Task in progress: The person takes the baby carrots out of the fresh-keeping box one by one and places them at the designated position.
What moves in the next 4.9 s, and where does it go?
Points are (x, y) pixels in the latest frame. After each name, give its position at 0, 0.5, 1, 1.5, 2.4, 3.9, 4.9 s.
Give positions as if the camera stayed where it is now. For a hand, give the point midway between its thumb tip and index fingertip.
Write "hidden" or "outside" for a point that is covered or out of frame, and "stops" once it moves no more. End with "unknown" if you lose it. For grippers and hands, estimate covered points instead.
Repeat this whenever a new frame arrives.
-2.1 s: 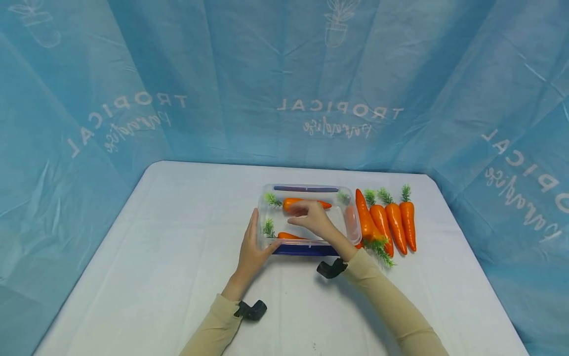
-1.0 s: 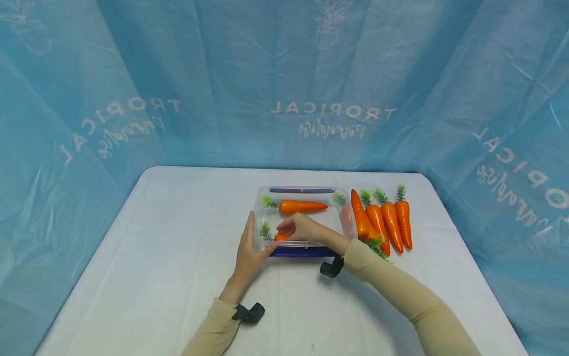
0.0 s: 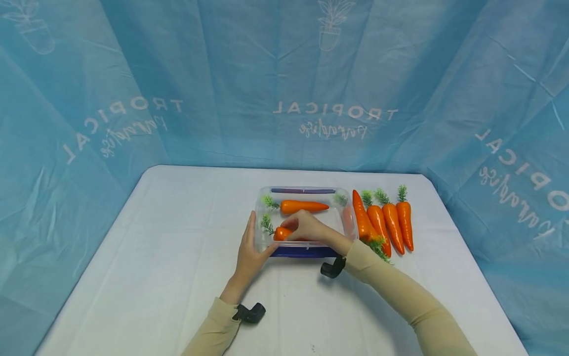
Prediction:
orange toy carrot with green leaves: (293, 235) (295, 230) (300, 211) (318, 190) (369, 198) (378, 219) (374, 218)
right hand: (275, 234) (276, 222) (282, 201) (303, 177) (354, 178) (366, 203) (346, 188)

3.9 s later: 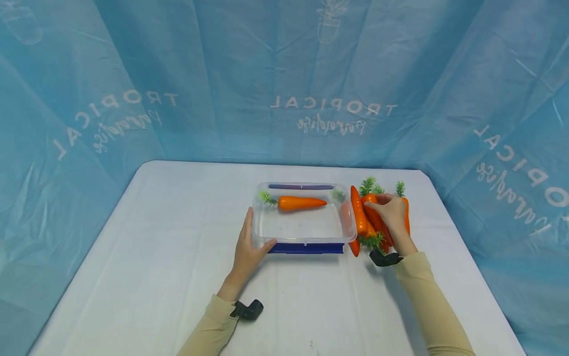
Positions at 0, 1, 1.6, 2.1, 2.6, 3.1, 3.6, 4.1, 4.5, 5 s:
right hand: (364, 199) (344, 184) (323, 176) (299, 176) (289, 183) (283, 194) (281, 199) (282, 207) (280, 206) (279, 194)

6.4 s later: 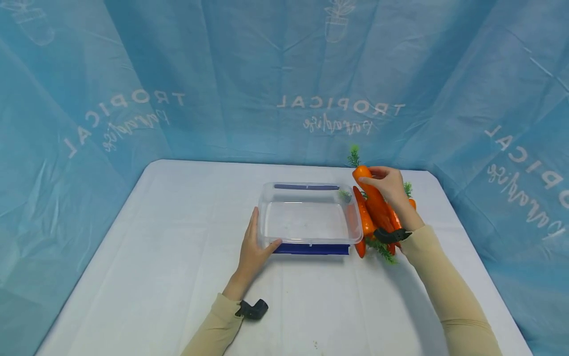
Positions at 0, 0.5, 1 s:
orange toy carrot with green leaves: (373, 193) (390, 205) (395, 217)
right hand: (356, 172) (377, 186) (383, 198)

